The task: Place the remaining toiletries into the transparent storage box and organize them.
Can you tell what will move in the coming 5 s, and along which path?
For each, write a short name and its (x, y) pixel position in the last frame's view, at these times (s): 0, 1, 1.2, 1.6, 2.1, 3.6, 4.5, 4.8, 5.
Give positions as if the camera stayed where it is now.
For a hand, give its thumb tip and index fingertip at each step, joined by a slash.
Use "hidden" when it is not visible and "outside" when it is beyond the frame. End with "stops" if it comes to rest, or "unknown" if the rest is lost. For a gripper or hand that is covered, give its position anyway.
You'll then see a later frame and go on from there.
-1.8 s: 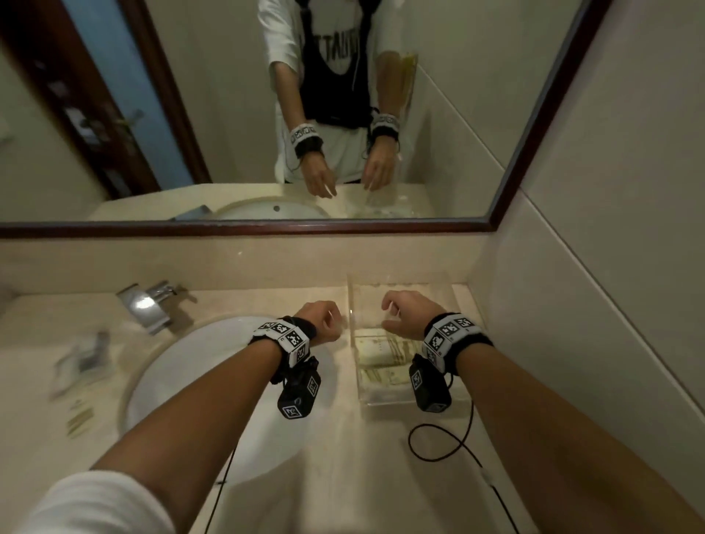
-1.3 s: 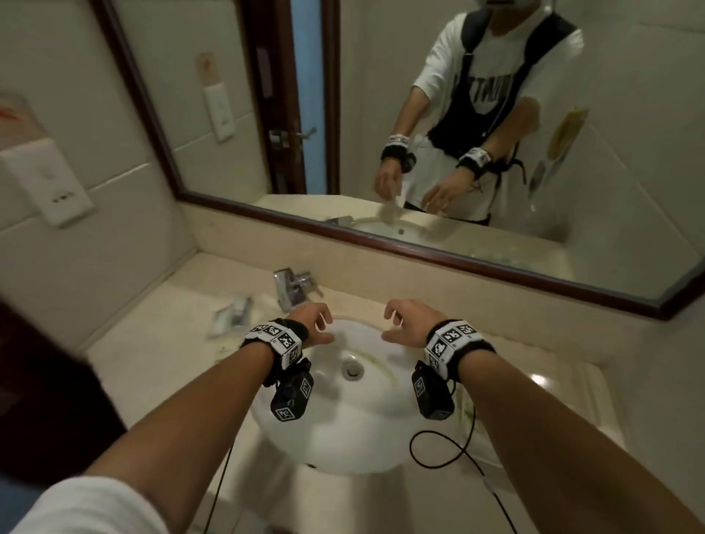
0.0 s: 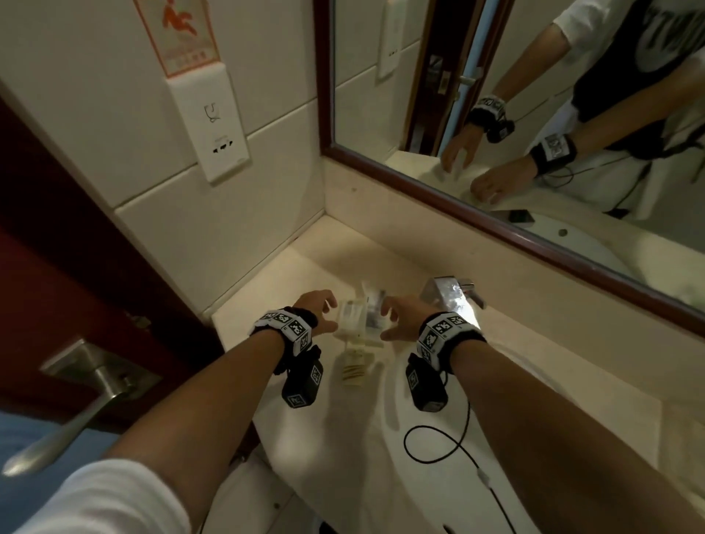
pale yellow toiletry packet: (357, 358) (357, 358) (357, 358) (357, 358) (354, 347) (435, 325) outside outside outside
razor in translucent wrapper: (374, 309) (372, 300) (367, 297) (368, 297) (386, 295) (484, 296) outside outside outside
small white square sachet: (350, 318) (346, 312) (339, 312) (326, 308) (319, 309) (319, 309) (319, 309) hidden hidden
left hand: (338, 324)/(332, 307) (348, 332)/(338, 301) (339, 328)/(331, 299) (328, 323)/(326, 292) (359, 331)/(349, 313) (425, 328)/(410, 323) outside outside outside
right hand: (379, 336)/(383, 315) (365, 314)/(382, 294) (357, 311)/(376, 290) (347, 328)/(363, 300) (386, 321)/(387, 304) (494, 324)/(500, 314) outside outside outside

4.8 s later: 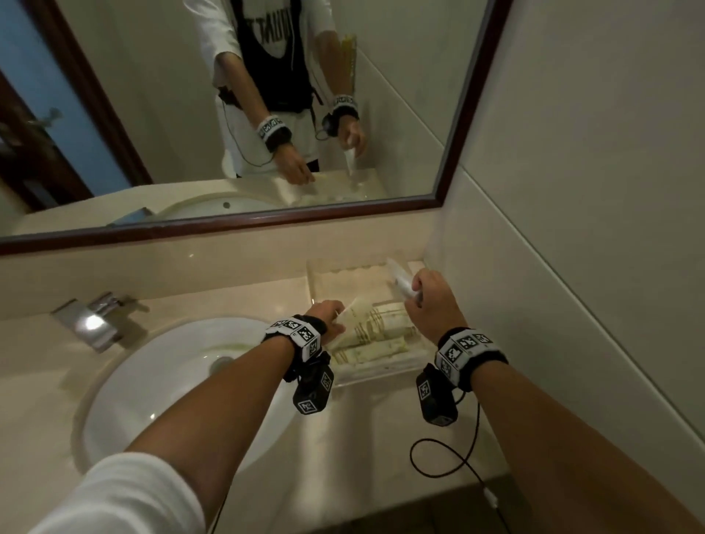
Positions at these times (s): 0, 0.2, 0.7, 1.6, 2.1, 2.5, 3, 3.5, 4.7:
pale yellow toiletry packet: (349, 317) (376, 318) (393, 329) (391, 319) (376, 317) stops
razor in translucent wrapper: (403, 280) (425, 286) (431, 279) (418, 280) (393, 308) (358, 335) (360, 344) (360, 343) hidden
left hand: (342, 327)/(339, 315) (364, 324)/(363, 311) (381, 318)/(388, 314) (367, 335)/(377, 335) (353, 328)/(352, 321) (334, 347)/(331, 342) (341, 365)/(339, 356) (337, 351)/(334, 345) (83, 380)/(76, 378)
right hand: (414, 299)/(415, 293) (431, 304)/(435, 296) (435, 303)/(440, 296) (424, 302)/(426, 296) (399, 320)/(395, 306) (378, 340)/(370, 335) (369, 358)/(372, 353) (367, 348)/(372, 341) (123, 351)/(124, 333)

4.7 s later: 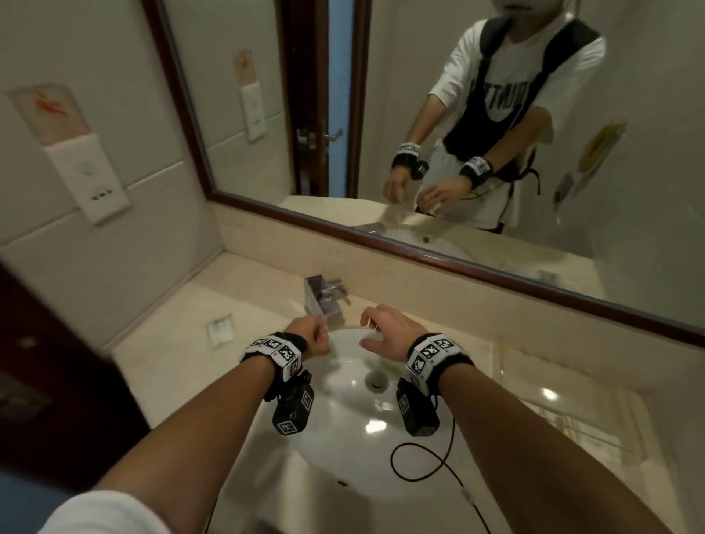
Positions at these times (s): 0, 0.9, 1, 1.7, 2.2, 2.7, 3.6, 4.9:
small white square sachet: (220, 330) (220, 330) (220, 330) (219, 329) (238, 302) (344, 308) (571, 434) (538, 431)
left hand: (327, 347)/(326, 343) (181, 361)/(176, 355) (176, 363)/(170, 356) (174, 350)/(169, 344) (192, 336)/(187, 330) (306, 330)/(306, 327) (489, 399)/(485, 392) (502, 413)/(500, 403)
right hand: (362, 340)/(365, 325) (222, 341)/(230, 328) (217, 342)/(227, 326) (211, 344)/(223, 319) (229, 307)/(237, 287) (336, 309)/(355, 315) (575, 444)/(570, 437) (548, 449)/(543, 432)

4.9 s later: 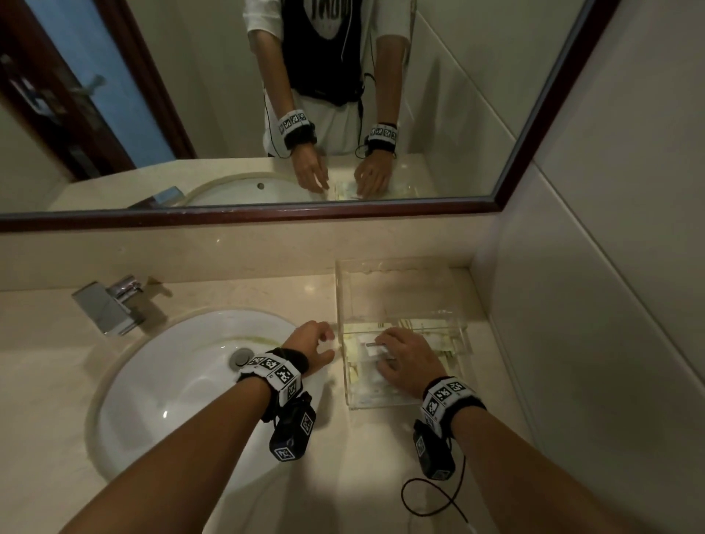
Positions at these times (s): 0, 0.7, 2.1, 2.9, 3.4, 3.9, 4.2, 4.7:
small white square sachet: (374, 347) (396, 340) stops
left hand: (332, 349)/(331, 339) (385, 387)/(387, 349) (381, 384)/(381, 346) (367, 393)/(380, 363) (363, 390)/(375, 356) (387, 388)/(390, 351) (387, 391)/(390, 349) (366, 413)/(372, 345)
right hand: (380, 362)/(377, 347) (403, 388)/(401, 345) (417, 376)/(414, 340) (427, 384)/(415, 354) (428, 383)/(421, 348) (412, 379)/(412, 343) (413, 381)/(415, 340) (437, 414)/(434, 341)

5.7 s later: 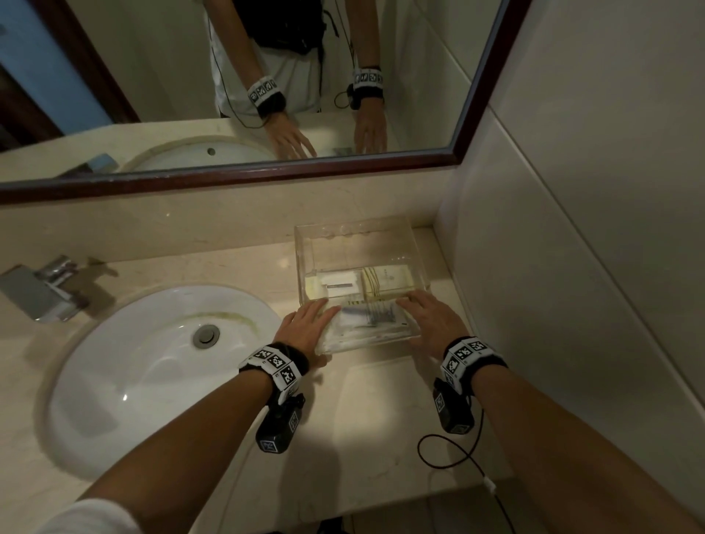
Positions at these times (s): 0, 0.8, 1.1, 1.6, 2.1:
clear plastic storage box drawer: (365, 309) (361, 286) (359, 279) (356, 265) (355, 263)
left hand: (331, 356)/(337, 302) (325, 327)/(330, 298) (325, 322)/(326, 295) (313, 301)/(322, 287) (323, 302)/(320, 286)
right hand: (410, 344)/(399, 301) (408, 326)/(398, 299) (405, 311)/(399, 293) (402, 290)/(397, 281) (402, 285)/(396, 283)

